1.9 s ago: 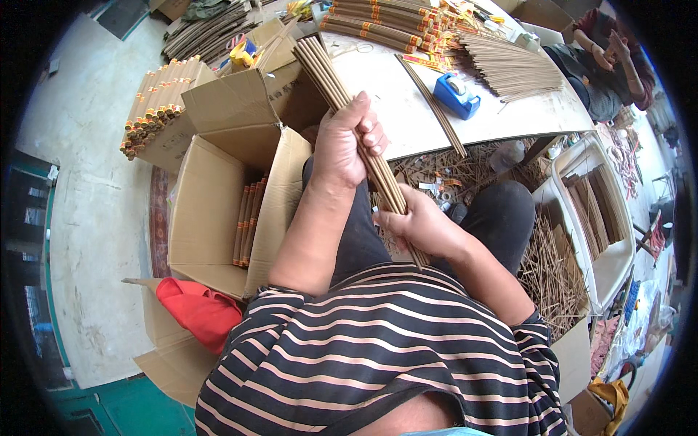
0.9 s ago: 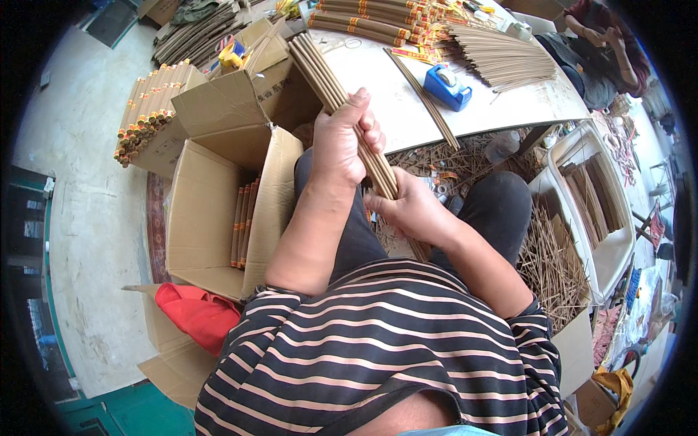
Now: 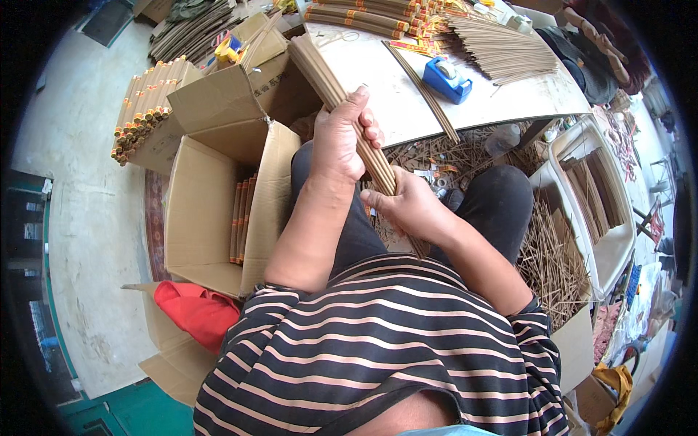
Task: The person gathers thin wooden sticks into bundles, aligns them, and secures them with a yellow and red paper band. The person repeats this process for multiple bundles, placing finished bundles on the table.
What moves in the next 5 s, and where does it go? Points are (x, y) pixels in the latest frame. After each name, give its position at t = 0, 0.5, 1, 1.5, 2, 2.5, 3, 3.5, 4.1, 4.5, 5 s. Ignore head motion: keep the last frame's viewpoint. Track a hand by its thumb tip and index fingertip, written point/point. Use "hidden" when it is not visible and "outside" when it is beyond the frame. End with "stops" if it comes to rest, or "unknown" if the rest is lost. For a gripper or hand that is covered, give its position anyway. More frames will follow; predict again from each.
bundle of thin wooden sticks: (360, 144) (361, 147) (362, 143) (374, 127) (365, 122) (365, 125) (361, 124) (357, 122) (362, 120) (352, 117) (355, 120)
left hand: (356, 88)/(359, 108) (352, 88)/(352, 109) (351, 86)/(349, 104) (371, 80)/(367, 87) (362, 80)/(360, 87) (361, 85)/(355, 92) (357, 84)/(354, 91) (353, 83)/(349, 90) (363, 86)/(361, 97) (349, 81)/(347, 91) (348, 81)/(343, 91)
right hand: (362, 200)/(376, 200) (366, 203)/(378, 202) (365, 192)/(376, 197) (373, 171)/(382, 178) (368, 164)/(378, 166) (372, 163)/(384, 163) (368, 163)/(379, 164) (359, 166)/(368, 172) (371, 160)/(382, 160) (358, 165)/(369, 169) (371, 164)/(385, 161)

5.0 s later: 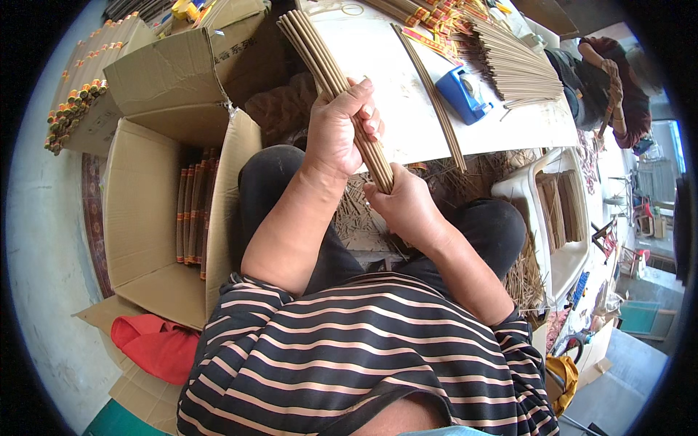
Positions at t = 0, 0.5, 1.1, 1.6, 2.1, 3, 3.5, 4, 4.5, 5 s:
left hand: (369, 83)/(358, 94) (360, 80)/(363, 93) (365, 83)/(373, 99) (363, 83)/(363, 102) (343, 86)/(335, 118) (357, 80)/(388, 94) (357, 78)/(368, 106) (346, 79)/(370, 103) (333, 68)/(346, 97) (327, 64)/(341, 92)
right hand: (367, 186)/(382, 183) (387, 180)/(400, 178) (378, 180)/(394, 176) (375, 183)/(391, 179) (362, 206)/(377, 207) (365, 203)/(386, 212) (369, 200)/(390, 206) (380, 204)/(387, 209) (385, 215)/(390, 223) (446, 138)/(458, 143)

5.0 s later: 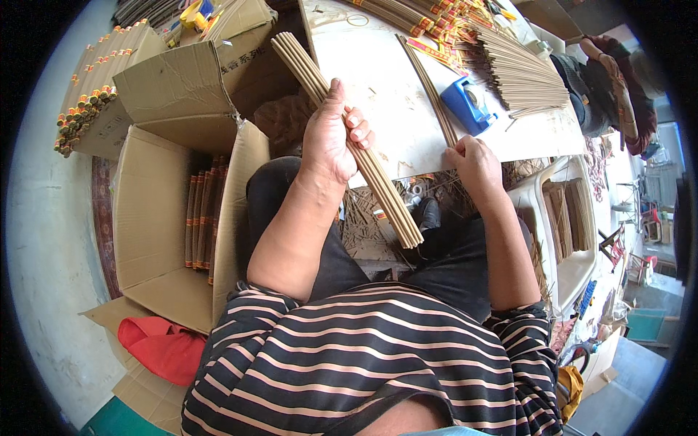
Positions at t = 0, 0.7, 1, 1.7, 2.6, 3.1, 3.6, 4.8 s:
bundle of thin wooden sticks: (353, 142) (358, 145) (358, 146) (355, 143) (366, 148) (356, 154) (353, 148) (336, 134)
single thin wooden stick: (430, 100) (382, 105) (349, 111) (347, 113) hidden hidden hidden hidden
left hand: (331, 79)/(345, 107) (330, 81)/(347, 110) (325, 80)/(346, 112) (323, 80)/(347, 106) (368, 95)/(365, 115) (334, 78)/(343, 105) (330, 80)/(331, 112) (315, 74)/(317, 104)
right hand: (450, 149)/(463, 154) (431, 179)/(434, 162) (399, 212)/(399, 185) (401, 220)/(398, 193) (359, 208)/(361, 212) (361, 217)/(370, 223) (367, 214)/(380, 211) (449, 161)/(459, 161)

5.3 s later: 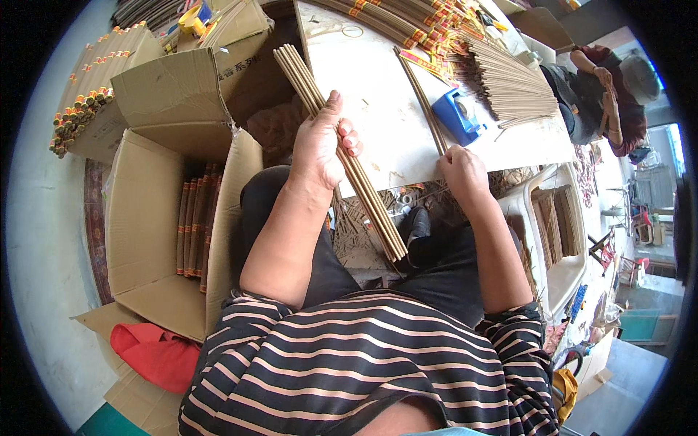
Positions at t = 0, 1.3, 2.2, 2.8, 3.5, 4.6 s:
bundle of thin wooden sticks: (344, 153) (343, 152) (343, 161) (423, 69) (433, 67) (423, 99)
left hand: (334, 91)/(337, 111) (326, 88)/(335, 115) (307, 69)/(308, 101) (485, 80)/(460, 78) (568, 29)/(521, 19) outside
right hand: (443, 158)/(451, 160) (378, 223)/(371, 196) (366, 213)/(383, 208) (377, 114)/(381, 90) (372, 109)/(383, 108) (376, 163)/(394, 170)

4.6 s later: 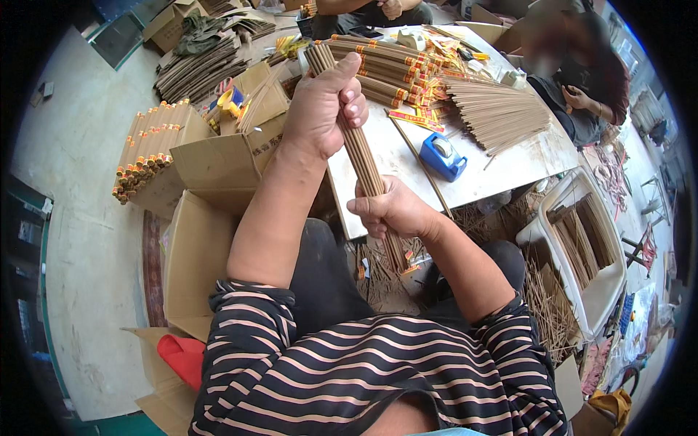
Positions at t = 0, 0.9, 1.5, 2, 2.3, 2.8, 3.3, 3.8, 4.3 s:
bundle of thin wooden sticks: (361, 155) (368, 161) (372, 158) (373, 154) (374, 154) (377, 136) (403, 130) (399, 130) (368, 123)
left hand: (352, 55)/(344, 80) (369, 60)/(355, 83) (382, 75)/(367, 93) (382, 71)/(367, 93) (383, 70)/(368, 95) (396, 61)/(382, 86) (433, 103)/(420, 106) (428, 108)/(418, 108) (383, 82)/(374, 97)
right hand: (348, 204)/(364, 208) (357, 210)/(370, 211) (356, 214)/(378, 214) (357, 206)/(371, 206) (360, 207)/(375, 207) (360, 175)/(369, 176) (388, 160)/(392, 146) (387, 163)/(396, 139) (369, 175)/(375, 172)

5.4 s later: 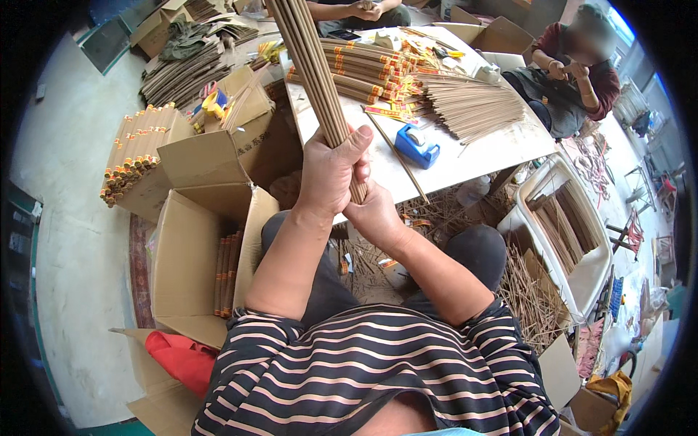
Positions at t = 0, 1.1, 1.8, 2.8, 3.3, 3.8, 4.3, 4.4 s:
bundle of thin wooden sticks: (332, 120) (312, 110) (337, 145) (369, 165) (369, 163) (370, 158) (387, 165) (388, 166)
yellow and red paper band: hidden (391, 118) (335, 140) (364, 172) (365, 176) (364, 173) (380, 178) (380, 179)
left hand: (367, 125)/(354, 141) (324, 122)/(324, 144) (349, 164)/(345, 175) (353, 167)/(371, 199) (351, 167)/(368, 200) (355, 167)/(369, 194) (374, 176)/(377, 202) (374, 178)/(379, 206)
right hand: (336, 199)/(342, 186) (392, 112)/(393, 110) (342, 140)/(349, 148) (365, 173)/(373, 183) (367, 177)/(376, 186) (368, 177)/(383, 178) (380, 182)/(379, 190) (382, 184)/(378, 189)

